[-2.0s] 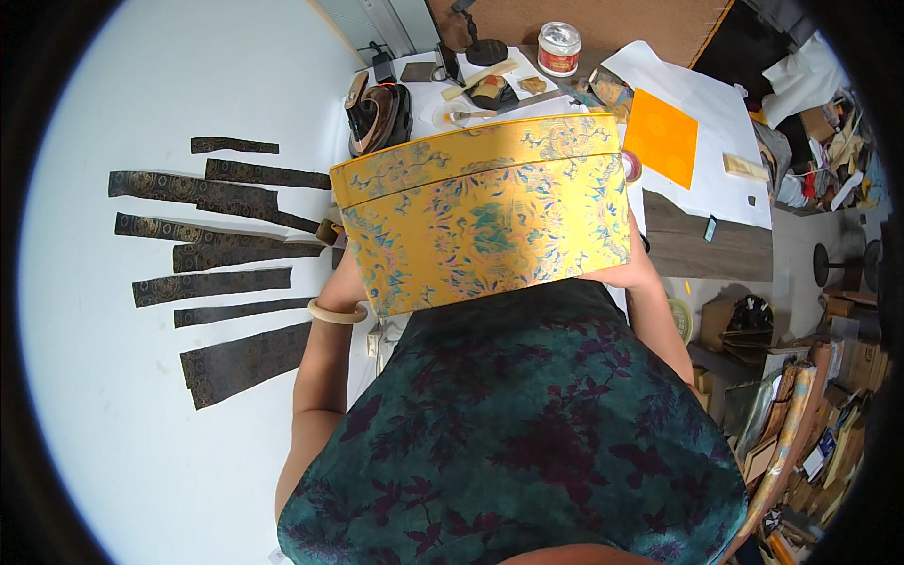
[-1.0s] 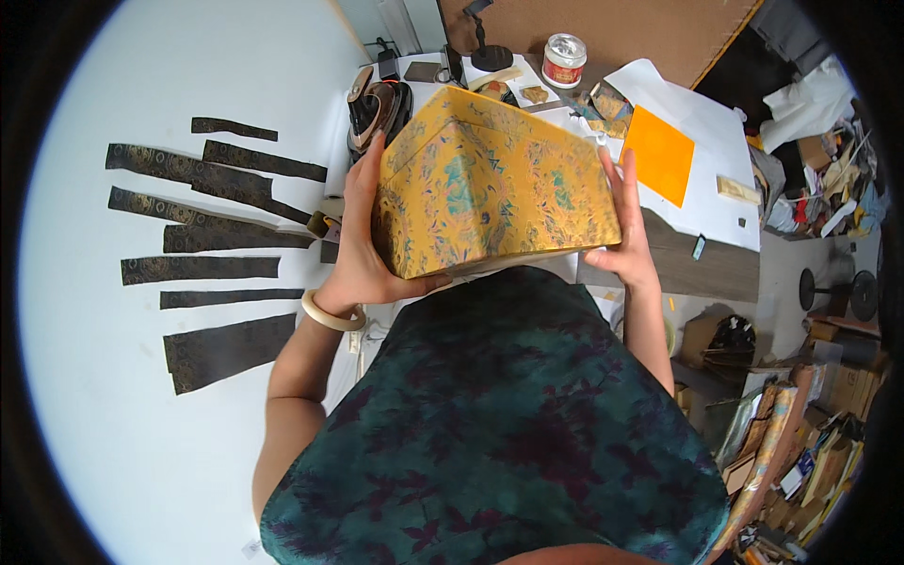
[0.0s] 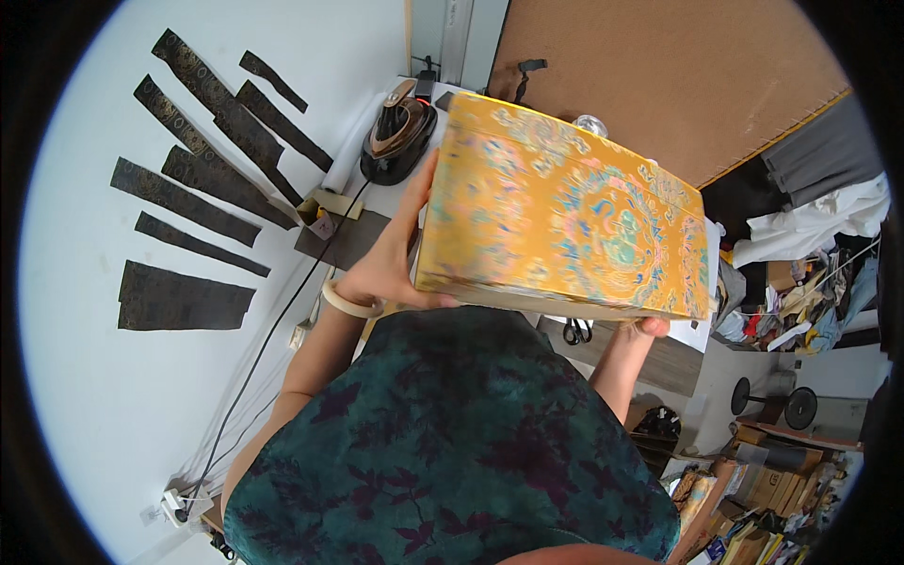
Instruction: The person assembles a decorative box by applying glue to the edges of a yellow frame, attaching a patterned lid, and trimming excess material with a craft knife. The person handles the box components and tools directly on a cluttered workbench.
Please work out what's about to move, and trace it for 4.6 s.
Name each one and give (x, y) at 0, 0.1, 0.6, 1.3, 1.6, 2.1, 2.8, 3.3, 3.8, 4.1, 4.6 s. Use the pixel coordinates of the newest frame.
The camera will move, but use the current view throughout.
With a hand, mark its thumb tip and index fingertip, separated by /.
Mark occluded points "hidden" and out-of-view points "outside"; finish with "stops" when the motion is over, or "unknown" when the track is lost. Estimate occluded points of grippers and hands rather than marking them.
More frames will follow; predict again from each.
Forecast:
yellow patterned fabric box: (562, 212) (563, 215) (519, 254) (505, 293) (502, 296) (514, 286) (523, 277) (529, 285) (518, 265) (502, 263) (499, 295)
left hand: (450, 314)/(439, 177) (476, 312)/(452, 164) (478, 326)/(502, 198) (443, 354)/(487, 229) (369, 326)/(387, 236) (393, 315)/(422, 277) (402, 241)/(419, 241) (416, 252)/(409, 216) (389, 239)/(402, 213) (371, 221)/(388, 196) (482, 229)/(510, 200)
right hand: (640, 321)/(669, 228) (638, 311)/(651, 227) (608, 313)/(576, 253) (547, 373)/(599, 241) (643, 309)/(630, 249) (662, 281)/(643, 245) (651, 297)/(626, 260) (604, 287)/(574, 247) (623, 309)/(591, 255) (633, 291)/(600, 251) (558, 258)/(524, 230)

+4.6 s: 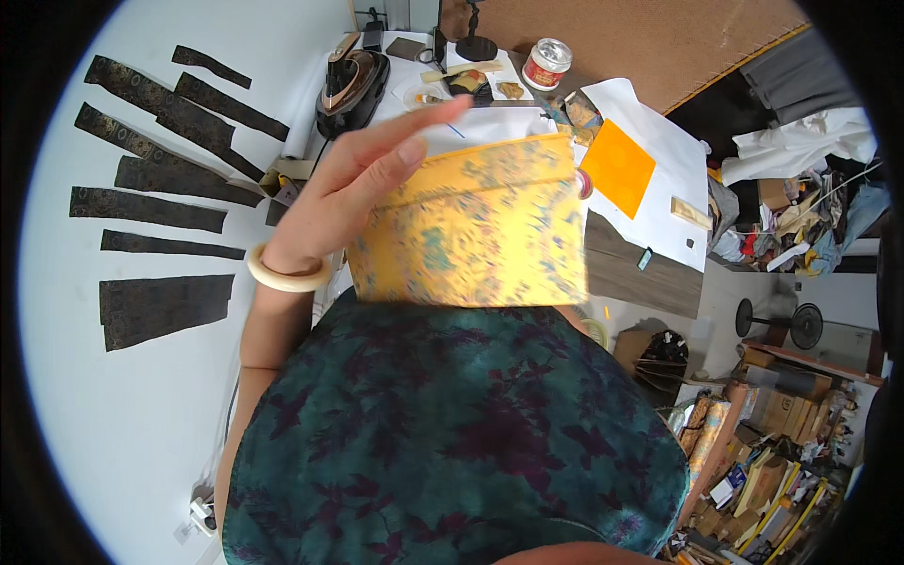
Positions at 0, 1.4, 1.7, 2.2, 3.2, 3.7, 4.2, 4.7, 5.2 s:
yellow patterned fabric box: (473, 226) (472, 238) (450, 224) (456, 217) (442, 219) (421, 213) (442, 209) (450, 213) (445, 190)
left hand: (424, 146)/(458, 114) (391, 173)/(422, 180) (386, 175)/(404, 183) (389, 164)/(411, 176) (367, 203)/(391, 206) (326, 174)/(366, 171) (360, 159)/(383, 163) (373, 164)/(394, 169) (381, 198)/(386, 162)
right hand: (536, 182)/(496, 159) (538, 190)/(512, 184) (533, 188)/(508, 184) (530, 183)/(510, 185) (454, 269)/(432, 160) (481, 276)/(481, 136) (522, 190)/(510, 181) (523, 194)/(517, 185) (495, 228)/(517, 187)

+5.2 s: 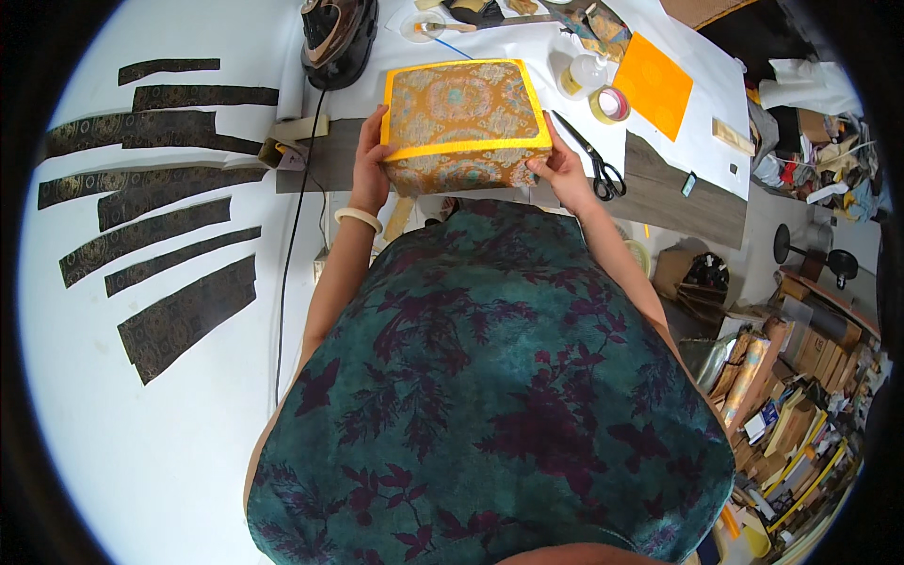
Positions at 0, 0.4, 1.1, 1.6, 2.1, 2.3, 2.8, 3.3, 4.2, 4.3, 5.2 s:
yellow patterned fabric box: (463, 126) (465, 141) (465, 142) (473, 139) (473, 137) (470, 137) (471, 137) (472, 138) (419, 152) (467, 144) (470, 145)
left hand: (391, 148)/(390, 107) (417, 169)/(399, 141) (412, 187)/(399, 168) (412, 165)/(406, 152) (407, 163)/(413, 153) (407, 167)/(411, 156) (410, 169)/(414, 155) (412, 172)/(414, 156) (417, 190)/(408, 180) (415, 190)/(406, 180) (411, 178)/(413, 176)
right hand: (526, 162)/(545, 113) (524, 187)/(540, 145) (525, 165)/(531, 151) (535, 166)/(534, 157) (544, 163)/(545, 156) (543, 163)/(547, 156) (545, 163)/(548, 158) (548, 162)/(555, 159) unknown

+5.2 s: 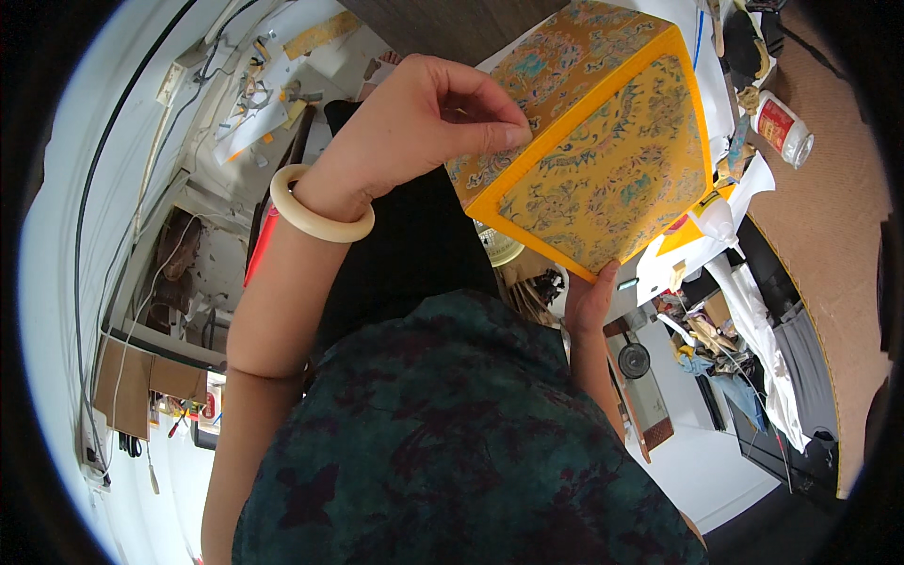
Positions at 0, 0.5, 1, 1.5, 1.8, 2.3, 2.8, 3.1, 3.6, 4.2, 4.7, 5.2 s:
yellow patterned fabric box: (586, 138) (584, 140) (599, 144) (612, 131) (723, 259) (701, 265) (706, 276) (713, 266) (716, 251) (711, 240) stops
grey and red craft knife: (615, 181) (615, 181) (615, 181) (615, 181) (615, 181) (614, 165) (676, 385) (712, 362) (723, 359) stops
left hand: (519, 141)/(517, 132) (515, 131)/(513, 125) (520, 117)/(523, 64) (635, 347)/(733, 289) (607, 335)/(711, 296) (649, 248)/(760, 257) (626, 319)/(757, 247) (644, 323)/(752, 238) (678, 319)/(731, 234) (700, 256)/(722, 233) (709, 236)/(727, 232) (704, 244)/(724, 234)
right hand: (616, 262)/(601, 234) (615, 261)/(601, 235) (632, 242)/(615, 218) (625, 145)/(594, 119) (620, 134)/(595, 138) (603, 177)/(612, 185) (686, 373)/(687, 357) (718, 367)/(718, 339) (732, 320)/(716, 337) (733, 303)/(727, 332) stops

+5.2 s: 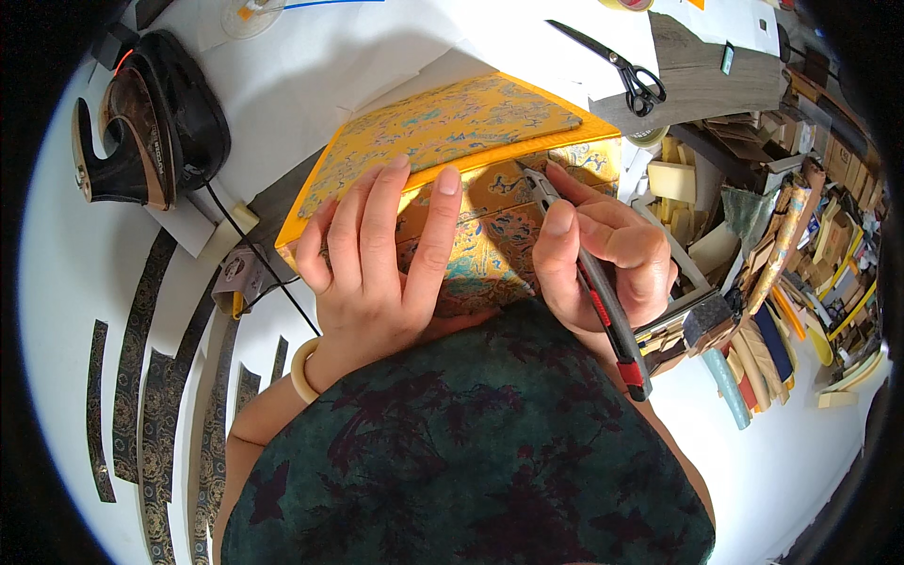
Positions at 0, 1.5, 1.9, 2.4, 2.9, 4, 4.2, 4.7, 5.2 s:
yellow patterned fabric box: (455, 186) (505, 266) (491, 255) (462, 238) (454, 202) (444, 183) stops
grey and red craft knife: (590, 275) (673, 257) (667, 259) (660, 252) (668, 255) (655, 252) (666, 252) (666, 254) (651, 256)
left hand: (433, 229)/(444, 172) (509, 175)/(531, 160) (459, 90)/(449, 83) (224, 223)/(222, 235) (476, 211)/(475, 151) (477, 220)/(470, 150) stops
right hand: (533, 203)/(578, 228) (653, 173)/(656, 194) (651, 170)/(648, 193) (632, 180)/(635, 180) (584, 178)/(606, 170) (543, 154)/(579, 177) (547, 155)/(581, 179) (546, 157)/(582, 178) (539, 160)/(573, 175)

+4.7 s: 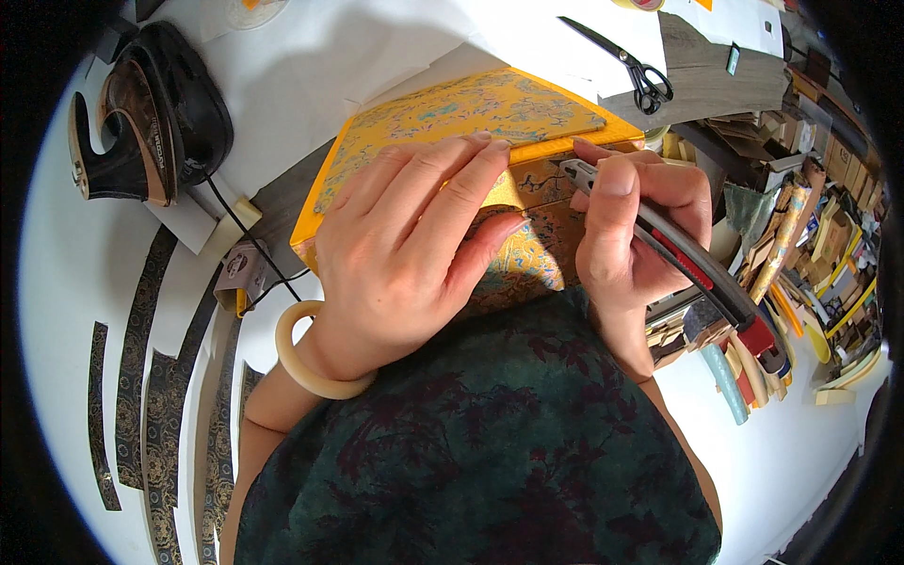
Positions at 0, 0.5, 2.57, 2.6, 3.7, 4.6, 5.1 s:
grey and red craft knife: (688, 257) (674, 259) (687, 253) (689, 254) (682, 256) (680, 256) (714, 237)
right hand: (576, 158)/(608, 179) (568, 161)/(601, 177) (577, 157)/(608, 178) (576, 157)/(607, 178) (573, 159)/(607, 178) (570, 165)/(605, 181) (676, 162)/(679, 177)

